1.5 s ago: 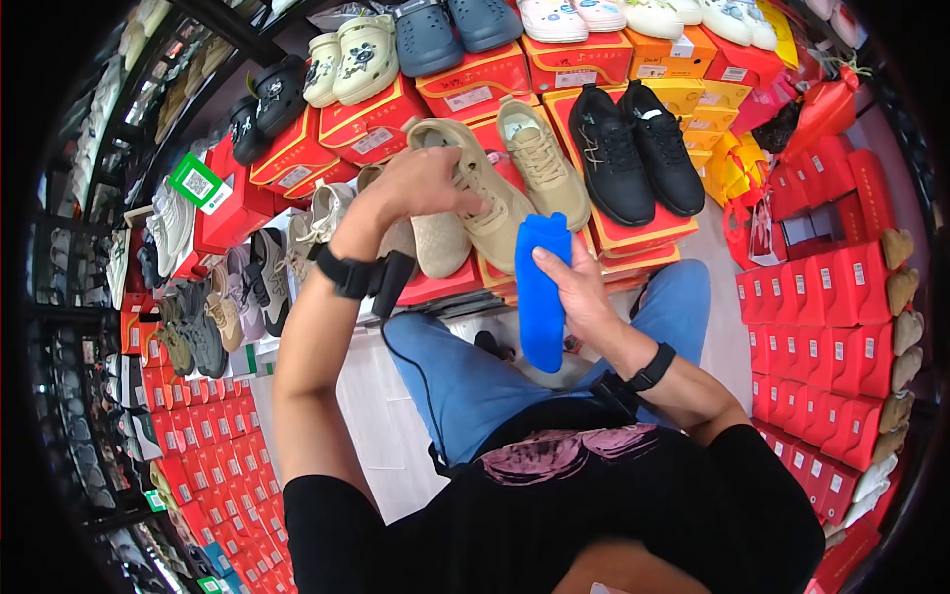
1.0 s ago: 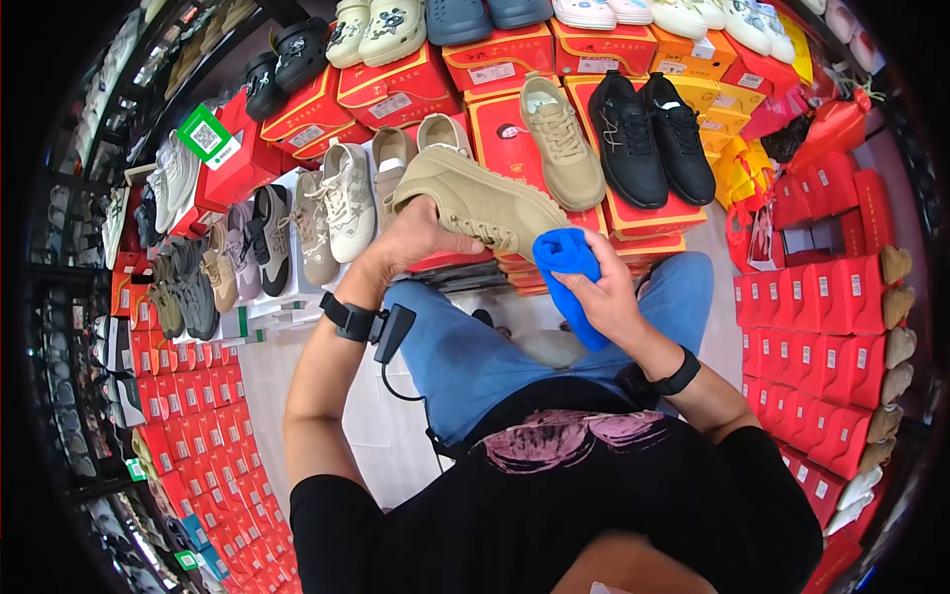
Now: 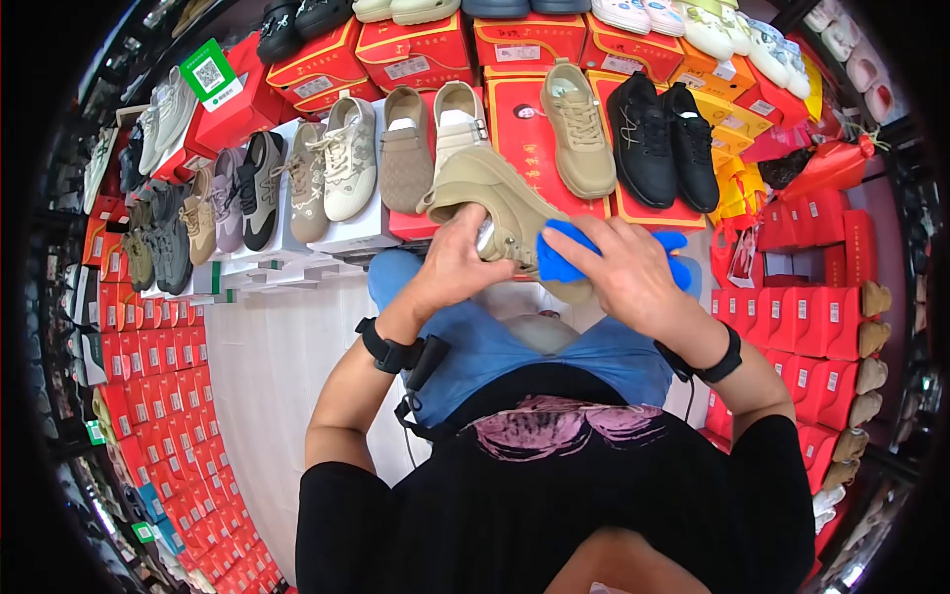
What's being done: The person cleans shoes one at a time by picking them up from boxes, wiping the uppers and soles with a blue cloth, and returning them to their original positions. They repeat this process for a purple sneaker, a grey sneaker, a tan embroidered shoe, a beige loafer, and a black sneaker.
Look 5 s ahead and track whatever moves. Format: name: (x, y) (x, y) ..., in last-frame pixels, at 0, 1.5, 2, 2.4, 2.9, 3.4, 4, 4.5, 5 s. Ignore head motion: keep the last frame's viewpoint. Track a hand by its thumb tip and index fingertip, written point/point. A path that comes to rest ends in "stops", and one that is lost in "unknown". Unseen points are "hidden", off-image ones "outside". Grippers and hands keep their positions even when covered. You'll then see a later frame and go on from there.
blue cloth: (570, 252) (524, 209) (611, 186) (555, 154) (560, 150) (550, 201) (580, 151) (544, 285) (551, 292)
tan lace-up sneaker: (505, 215) (469, 190) (496, 194) (503, 200) (520, 206) (511, 160) (515, 178) (467, 170) (455, 176)
left hand: (510, 264)/(500, 207) (532, 248)/(500, 201) (501, 208)/(464, 187) (484, 196)/(496, 192) (473, 196)/(500, 194) (460, 189)/(507, 173) (465, 200)/(509, 184) (430, 200)/(453, 174) (419, 187)/(460, 166)
right hand: (597, 266)/(554, 233) (551, 229)/(515, 192) (626, 216)/(608, 168) (568, 193)/(545, 150) (571, 177)/(551, 147) (559, 238)/(543, 199) (602, 184)/(581, 141) (564, 302)/(533, 273) (540, 247)/(520, 245)

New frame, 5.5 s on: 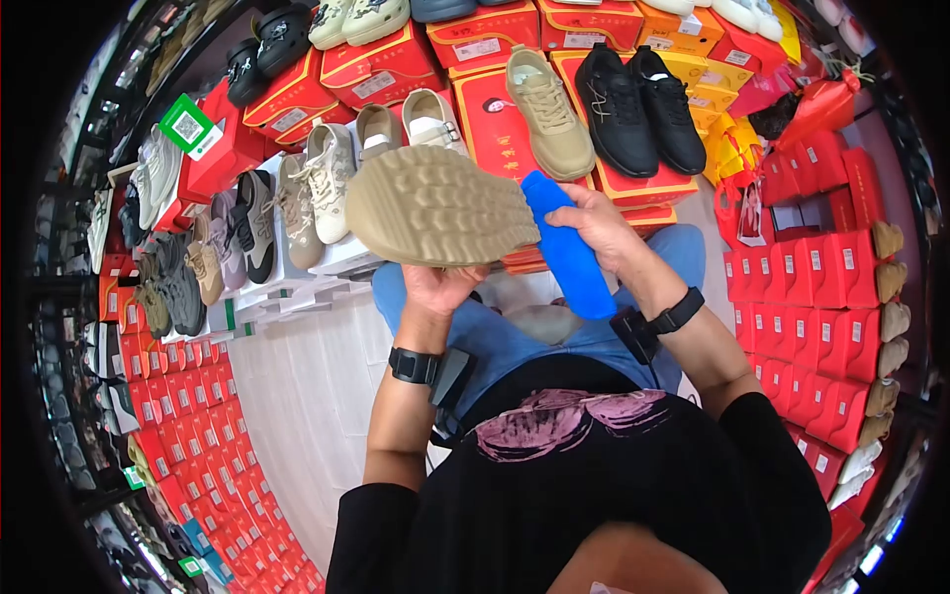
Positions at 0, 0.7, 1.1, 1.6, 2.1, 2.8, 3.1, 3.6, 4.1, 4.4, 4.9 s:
blue cloth: (567, 247) (646, 246) (584, 260) (543, 227) (607, 225) (601, 227) (619, 255) (565, 149) (575, 257) (618, 271) (576, 214)
tan lace-up sneaker: (441, 208) (506, 189) (521, 146) (504, 120) (485, 113) stops
tan lace-up sneaker: (548, 114) (548, 114) (548, 114) (548, 114) (548, 114) (566, 128) (560, 139) (554, 267) (519, 257) (519, 233) (487, 189)
left hand: (400, 220)/(451, 199) (492, 181)/(469, 173) (525, 126)/(499, 92) (514, 112)/(496, 86) (539, 55)/(533, 53) (578, 114)/(550, 103) (540, 168)/(539, 132) (530, 301)/(540, 251) (513, 287)/(503, 248) (515, 261)/(505, 218) (502, 219)/(474, 188)
right hand: (548, 215)/(535, 195) (654, 224)/(629, 181) (585, 227)/(568, 208) (546, 189)/(533, 183) (619, 199)/(610, 181) (612, 198)/(603, 184) (625, 230)/(614, 201) (589, 166)/(568, 123) (609, 278)/(572, 253) (647, 285)/(610, 267) (613, 234)/(573, 201)

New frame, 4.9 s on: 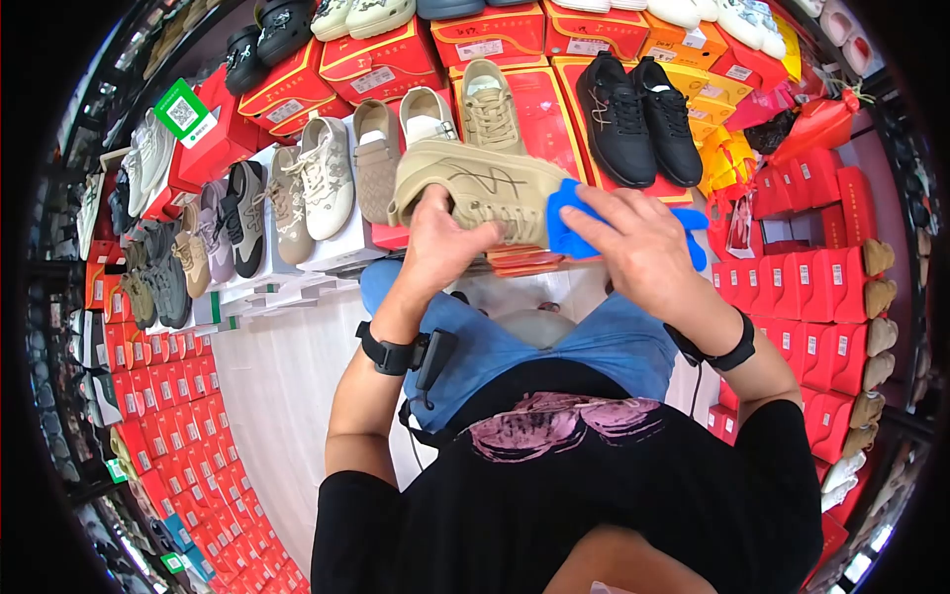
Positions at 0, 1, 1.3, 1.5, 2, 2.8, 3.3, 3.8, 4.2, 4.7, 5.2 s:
blue cloth: (576, 223) (486, 254) (541, 102) (518, 124) (513, 278) (576, 223) (561, 239) (616, 260) (612, 272) (581, 234) (595, 249)
tan lace-up sneaker: (487, 193) (508, 168) (500, 177) (492, 182) (412, 157) (424, 253) (489, 232) (497, 197) (572, 147) (561, 135) (580, 117)
left hand: (500, 224)/(473, 191) (410, 178)/(479, 165) (449, 177)/(482, 159) (452, 180)/(482, 161) (377, 173)/(406, 139) (396, 229)/(438, 201) (441, 216)/(469, 197) (457, 186)/(467, 173) (588, 136)/(553, 115) (581, 124)/(561, 106) (583, 153)/(573, 137)
right hand: (612, 244)/(574, 209) (512, 277)/(473, 259) (573, 127)/(546, 83) (554, 156)/(516, 116) (522, 281)/(493, 257) (579, 188)/(561, 166) (551, 230)/(532, 175) (623, 267)/(616, 199) (622, 245)/(612, 218) (594, 203)/(581, 190) (605, 219)/(596, 195)

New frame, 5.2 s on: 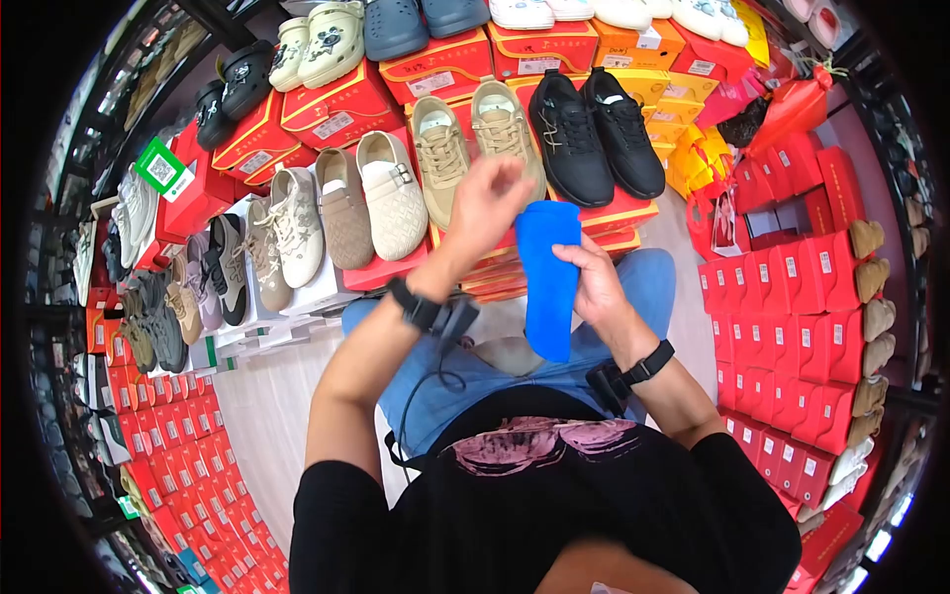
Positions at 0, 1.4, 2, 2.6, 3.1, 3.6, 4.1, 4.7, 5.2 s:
blue cloth: (549, 278) (604, 266) (596, 244) (629, 277) (604, 317) (455, 211) (511, 263) (562, 254) (489, 242)
black sneaker: (570, 140) (570, 140) (565, 147) (553, 155) (472, 228) (489, 267) (412, 243) (419, 304) (384, 262)
left hand: (528, 183)/(518, 167) (581, 143)/(575, 131) (606, 127)/(569, 116) (547, 188)/(528, 134) (480, 284)/(457, 229) (498, 319)/(482, 283) (440, 290)/(410, 258) (440, 328)/(446, 299) (441, 291)/(441, 263)
right hand: (556, 247)/(548, 223) (619, 226)/(614, 214) (614, 207)/(605, 198) (624, 267)/(641, 238) (600, 316)/(596, 268) (497, 217)/(447, 176) (544, 272)/(495, 243) (557, 227)/(551, 184) (490, 260)/(501, 200)

